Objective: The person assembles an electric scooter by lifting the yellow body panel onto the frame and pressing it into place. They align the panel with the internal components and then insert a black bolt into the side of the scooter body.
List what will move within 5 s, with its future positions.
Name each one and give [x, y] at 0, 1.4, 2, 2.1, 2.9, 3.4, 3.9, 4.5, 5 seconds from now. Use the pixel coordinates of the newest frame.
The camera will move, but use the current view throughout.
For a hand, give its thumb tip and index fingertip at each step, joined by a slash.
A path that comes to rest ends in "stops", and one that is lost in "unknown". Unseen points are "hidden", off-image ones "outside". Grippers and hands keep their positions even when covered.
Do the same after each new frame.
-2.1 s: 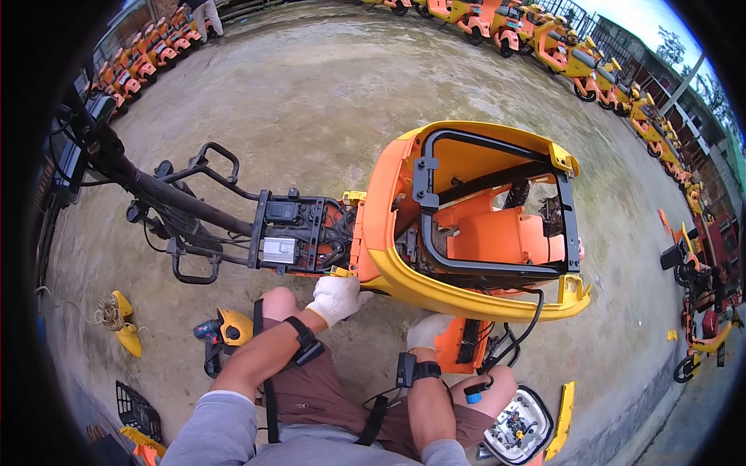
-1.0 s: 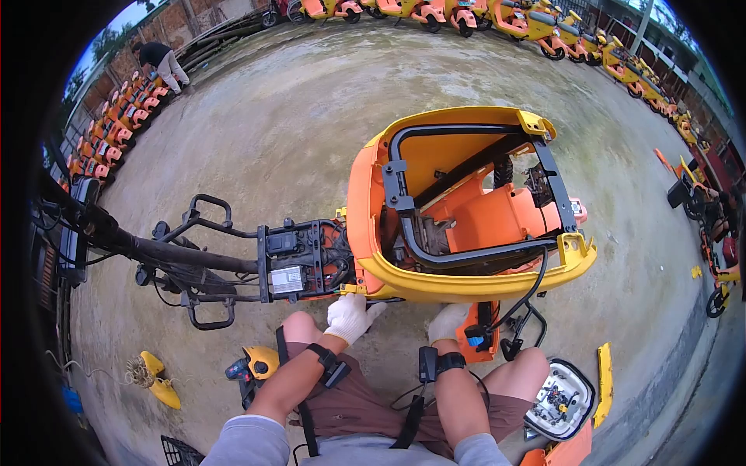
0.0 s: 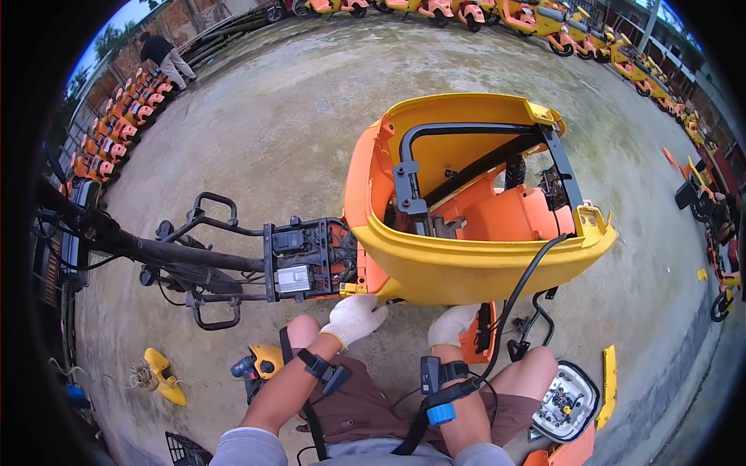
yellow and orange scooter body panel: [472, 221] [468, 210] [461, 207] [459, 208] [452, 209] [441, 216] [425, 206] [439, 200] [443, 204]
left hand: [383, 310]/[371, 313] [334, 295]/[370, 287] [333, 294]/[374, 287] [334, 299]/[375, 294] [323, 281]/[357, 273] [325, 285]/[355, 274] [321, 296]/[333, 297] [406, 170]/[398, 167] [407, 194]/[391, 204]
right hand: [474, 301]/[472, 292] [464, 299]/[456, 299] [569, 193]/[559, 174] [567, 199]/[559, 180] [563, 205]/[562, 181] [554, 210]/[560, 181] [562, 209]/[569, 180] [571, 200]/[576, 167] [583, 196]/[563, 179]

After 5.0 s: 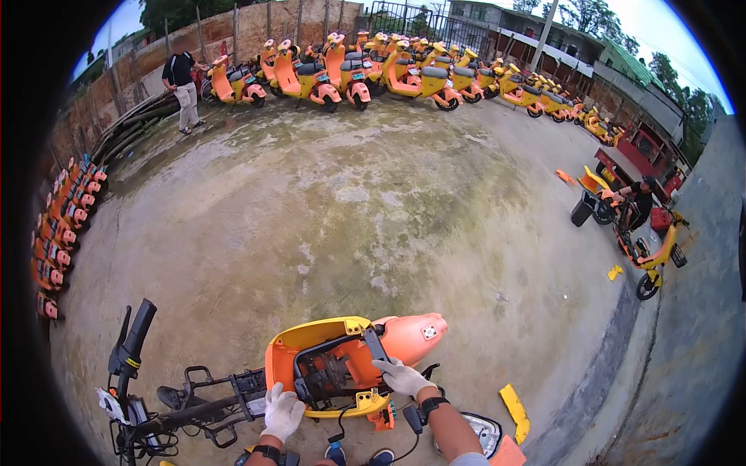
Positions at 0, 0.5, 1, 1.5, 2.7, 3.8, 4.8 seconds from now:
left hand: [300, 408]/[297, 406] [298, 421]/[297, 410] [317, 428]/[316, 410] [376, 427]/[366, 416] [464, 303]/[461, 311] [471, 307]/[473, 314] [397, 275]/[403, 280]
right hand: [385, 375]/[376, 365] outside outside outside [569, 281]/[561, 289] [465, 186]/[471, 184] [280, 225]/[284, 228]

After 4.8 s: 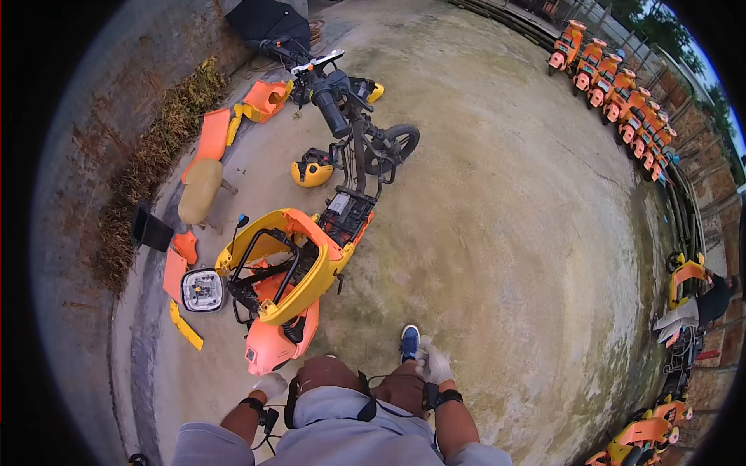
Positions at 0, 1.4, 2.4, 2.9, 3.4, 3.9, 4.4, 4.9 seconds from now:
yellow and orange scooter body panel: [283, 266] [285, 274] [285, 273] [286, 275] [287, 275] [288, 270] [299, 266] [301, 263]
left hand: [287, 383]/[283, 383] [326, 294]/[318, 290] [324, 294]/[324, 291] [332, 288]/[331, 284] stops
right hand: [425, 345]/[420, 346] [334, 286]/[336, 287] [347, 257]/[337, 263] [349, 261]/[335, 269] [356, 246]/[343, 253] [355, 244]/[345, 251] [348, 252]/[356, 245] [349, 253]/[355, 246]

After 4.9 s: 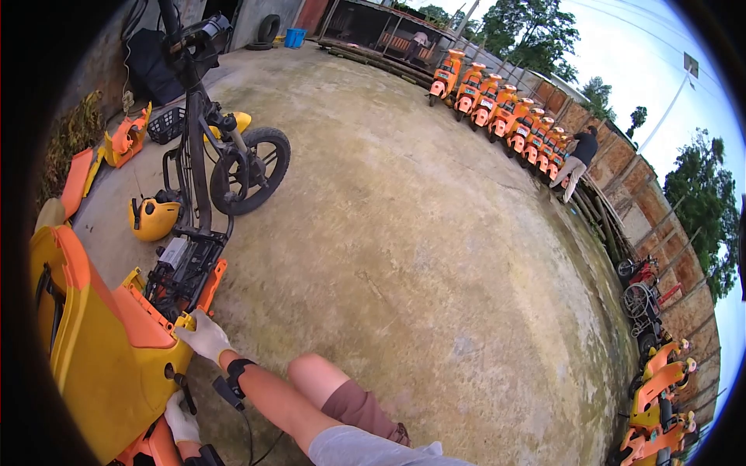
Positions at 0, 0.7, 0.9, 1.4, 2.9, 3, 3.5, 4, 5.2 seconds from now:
yellow and orange scooter body panel: [99, 349] [88, 351] [87, 353] [86, 352] [83, 367] [83, 366] [83, 373] [82, 373] [93, 372]
right hand: [180, 329]/[193, 317] [177, 332]/[192, 320] [177, 331]/[192, 319] [177, 331]/[193, 318] [183, 397]/[188, 393] [182, 396]/[187, 391] [198, 383]/[195, 375] [195, 318]/[186, 334] [191, 401]/[190, 388]

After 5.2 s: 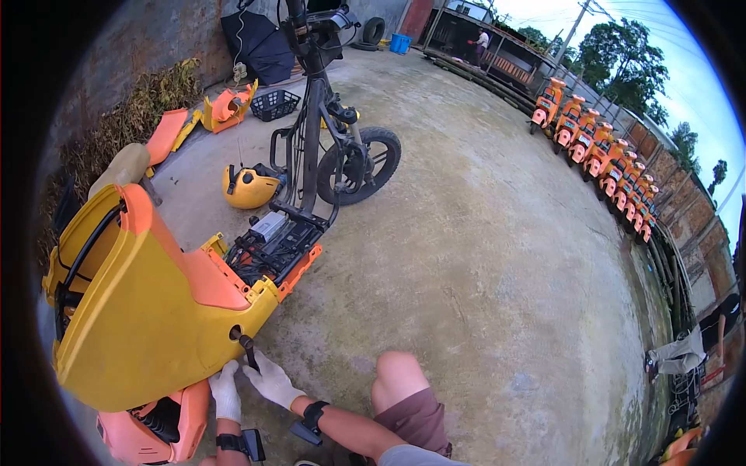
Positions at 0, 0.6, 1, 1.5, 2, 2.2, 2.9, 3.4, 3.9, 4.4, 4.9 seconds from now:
yellow and orange scooter body panel: [146, 312] [139, 313] [132, 314] [124, 316] [125, 317] [129, 316] [133, 315] [127, 299] stops
left hand: [231, 364]/[226, 357] [227, 366]/[223, 361] [228, 367]/[225, 366] [226, 363]/[218, 361] [225, 363]/[217, 358] [231, 369]/[220, 363] [215, 366]/[202, 366] [218, 425]/[231, 421] unknown
right hand: [248, 368]/[250, 356] [254, 358]/[256, 344] [261, 353]/[259, 341] [256, 357]/[257, 345] [243, 351]/[252, 348] [247, 347]/[255, 346] [247, 345]/[250, 357] [250, 364]/[252, 363] outside [220, 348]/[229, 363] [94, 290]/[115, 262]

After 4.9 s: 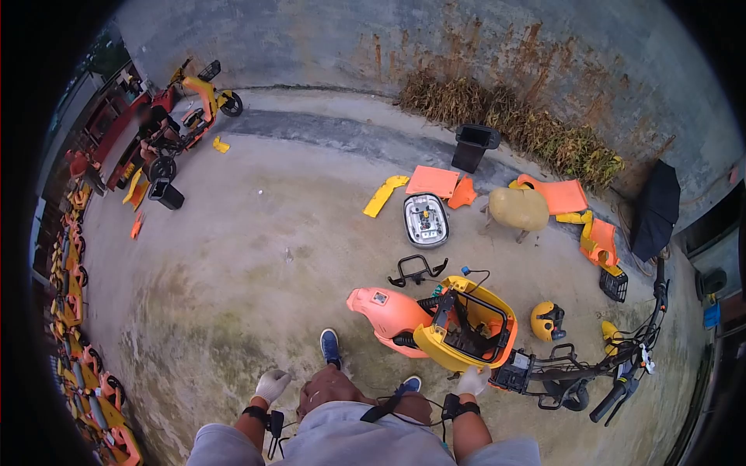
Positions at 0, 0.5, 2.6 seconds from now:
yellow and orange scooter body panel: [466, 326] [462, 321] [574, 266]
left hand: [288, 378]/[286, 377] [233, 304]/[234, 308] unknown
right hand: [473, 368]/[484, 365] [424, 332]/[448, 333] unknown

